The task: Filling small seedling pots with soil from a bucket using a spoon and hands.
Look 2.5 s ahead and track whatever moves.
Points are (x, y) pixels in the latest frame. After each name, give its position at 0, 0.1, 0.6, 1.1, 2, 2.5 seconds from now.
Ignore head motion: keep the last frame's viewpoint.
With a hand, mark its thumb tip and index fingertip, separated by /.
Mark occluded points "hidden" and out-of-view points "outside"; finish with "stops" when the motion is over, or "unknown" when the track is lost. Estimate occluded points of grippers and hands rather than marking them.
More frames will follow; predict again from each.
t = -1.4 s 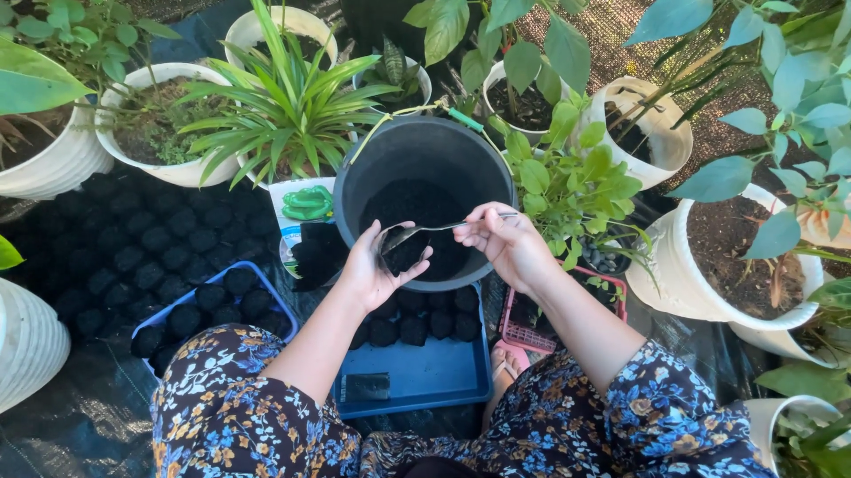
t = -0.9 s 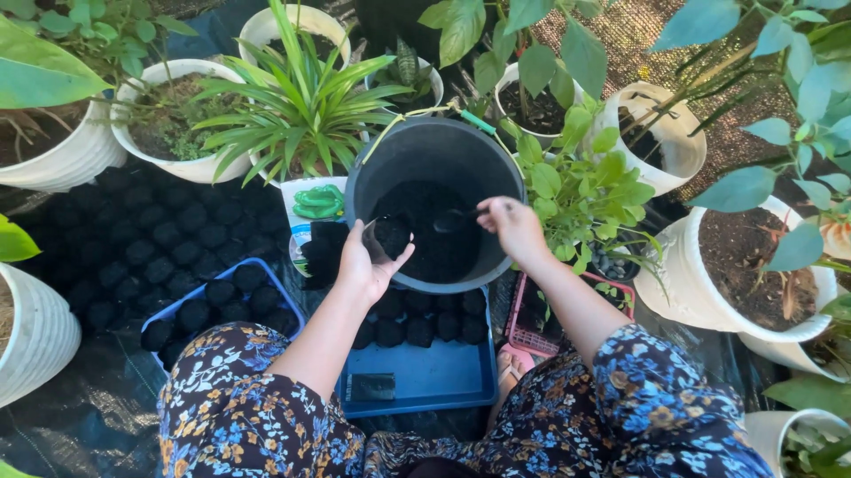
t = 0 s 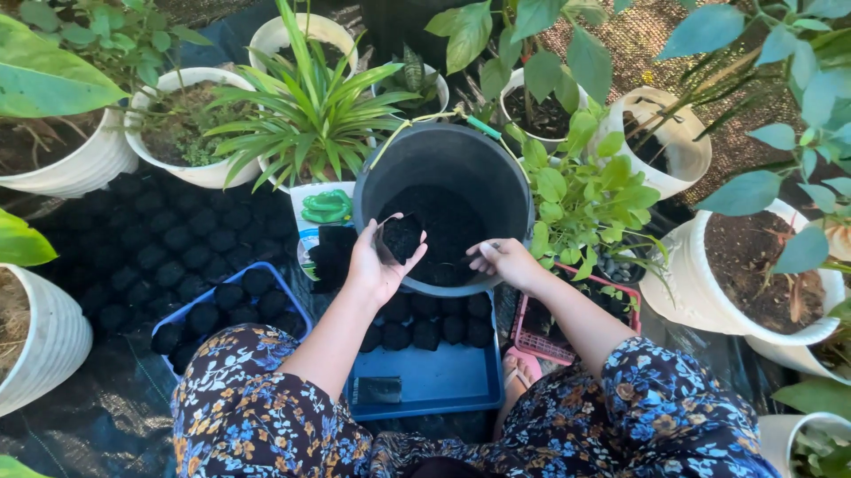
small black seedling pot: (400, 239) (402, 237) (401, 239) (397, 242) (426, 239) (422, 244)
metal spoon: (468, 262) (472, 259) (478, 252) (484, 237) (454, 268) (446, 263)
left hand: (376, 219)/(400, 214) (378, 218)/(402, 213) (376, 218)/(401, 213) (369, 226)/(391, 216) (395, 219)/(425, 210) (388, 219)/(429, 220)
right hand: (482, 243)/(467, 251) (495, 240)/(476, 248) (517, 233)/(492, 240) (537, 217)/(507, 224) (453, 305)/(443, 286) (450, 295)/(448, 287)

